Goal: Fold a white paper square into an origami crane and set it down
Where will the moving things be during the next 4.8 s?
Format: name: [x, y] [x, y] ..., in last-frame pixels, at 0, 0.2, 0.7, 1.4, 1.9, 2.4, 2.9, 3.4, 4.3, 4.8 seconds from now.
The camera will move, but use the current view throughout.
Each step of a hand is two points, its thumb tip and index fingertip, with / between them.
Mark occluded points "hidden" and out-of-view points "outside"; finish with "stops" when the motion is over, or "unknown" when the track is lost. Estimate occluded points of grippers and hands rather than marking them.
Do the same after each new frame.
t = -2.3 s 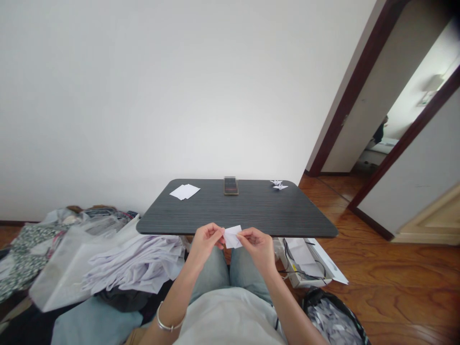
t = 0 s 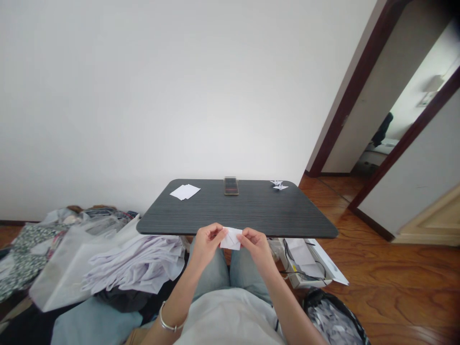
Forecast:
left hand: [228, 229]/[227, 239] [230, 230]/[229, 233] [236, 238]/[233, 241] [238, 244]/[234, 242] [237, 238]/[235, 226] [236, 238]/[237, 236] [235, 236]/[230, 242] stops

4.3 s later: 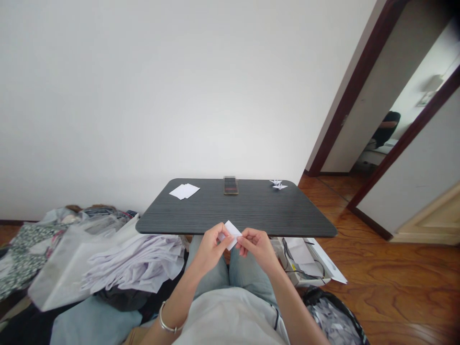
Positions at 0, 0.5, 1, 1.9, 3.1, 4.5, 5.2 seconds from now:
left hand: [234, 236]/[228, 241] [234, 235]/[229, 241] [233, 235]/[228, 241] [235, 236]/[230, 232] [233, 240]/[233, 229] [227, 239]/[226, 222] [230, 238]/[229, 221]
right hand: [236, 238]/[239, 246] [238, 235]/[239, 244] [242, 230]/[239, 243] [237, 232]/[241, 243] [240, 232]/[244, 243] [240, 238]/[239, 246] [238, 236]/[242, 245]

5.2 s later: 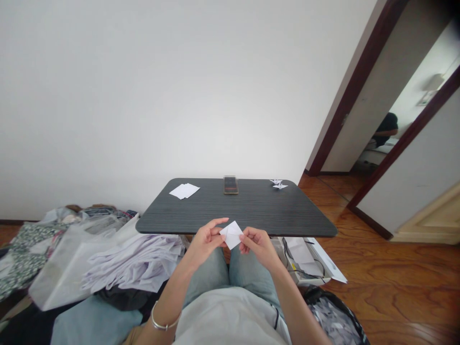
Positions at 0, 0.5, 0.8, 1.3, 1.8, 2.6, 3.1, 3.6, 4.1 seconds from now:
left hand: [230, 237]/[229, 220] [230, 236]/[230, 226] [230, 236]/[230, 228] [231, 237]/[232, 229] [227, 234]/[233, 235] [226, 234]/[232, 241] [226, 235]/[233, 241] [228, 235]/[230, 243] [232, 235]/[224, 235]

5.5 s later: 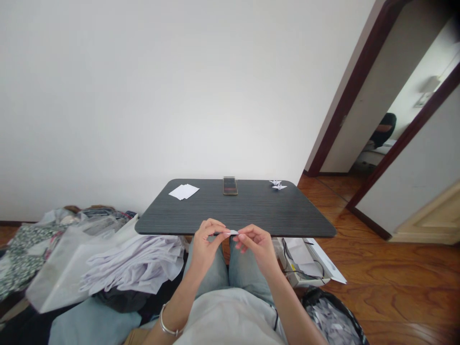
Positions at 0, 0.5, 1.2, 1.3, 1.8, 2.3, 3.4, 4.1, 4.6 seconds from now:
left hand: [227, 232]/[230, 233] [228, 235]/[231, 234] [229, 233]/[228, 235] [228, 232]/[227, 235] [227, 230]/[226, 237] [226, 230]/[225, 236] [223, 228]/[221, 235] [226, 229]/[224, 235] [231, 231]/[220, 227]
right hand: [239, 235]/[239, 235] [240, 235]/[241, 235] [238, 234]/[239, 237] [238, 235]/[239, 236] [237, 235]/[238, 239] [236, 236]/[239, 239] [236, 234]/[234, 242] stops

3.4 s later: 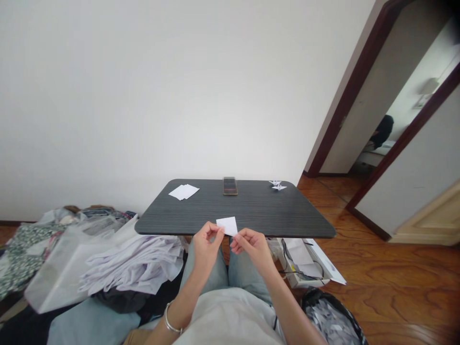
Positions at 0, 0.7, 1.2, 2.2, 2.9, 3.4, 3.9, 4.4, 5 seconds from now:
left hand: [223, 228]/[221, 235] [226, 229]/[224, 236] [230, 231]/[220, 227] [233, 235]/[226, 232] [232, 237]/[223, 231] [229, 232]/[226, 233] [228, 231]/[229, 241] [227, 230]/[227, 240] [230, 235]/[232, 240]

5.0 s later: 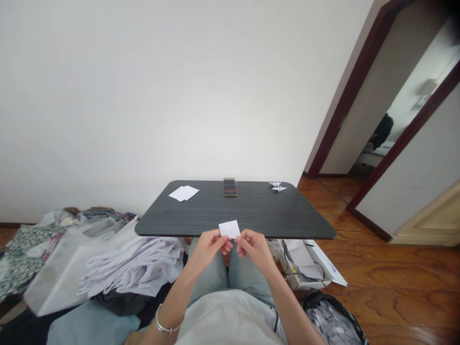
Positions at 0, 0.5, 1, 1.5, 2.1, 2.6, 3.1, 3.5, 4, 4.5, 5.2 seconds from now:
folded white paper square: [229, 229] [228, 232] [230, 241] [230, 244] [235, 236] [236, 231] stops
left hand: [231, 236]/[232, 241] [229, 233]/[228, 237] [229, 234]/[223, 239] [231, 235]/[229, 235] [232, 245]/[232, 242] [230, 239]/[231, 241] [232, 238]/[229, 241] [232, 234]/[230, 235] stops
right hand: [235, 236]/[239, 246] [237, 235]/[238, 247] [237, 238]/[239, 238] [234, 249]/[232, 248] [237, 244]/[238, 240] [238, 238]/[240, 241] [239, 234]/[240, 240] [241, 232]/[242, 238] [241, 231]/[242, 238] [239, 231]/[244, 238] [243, 229]/[248, 226]

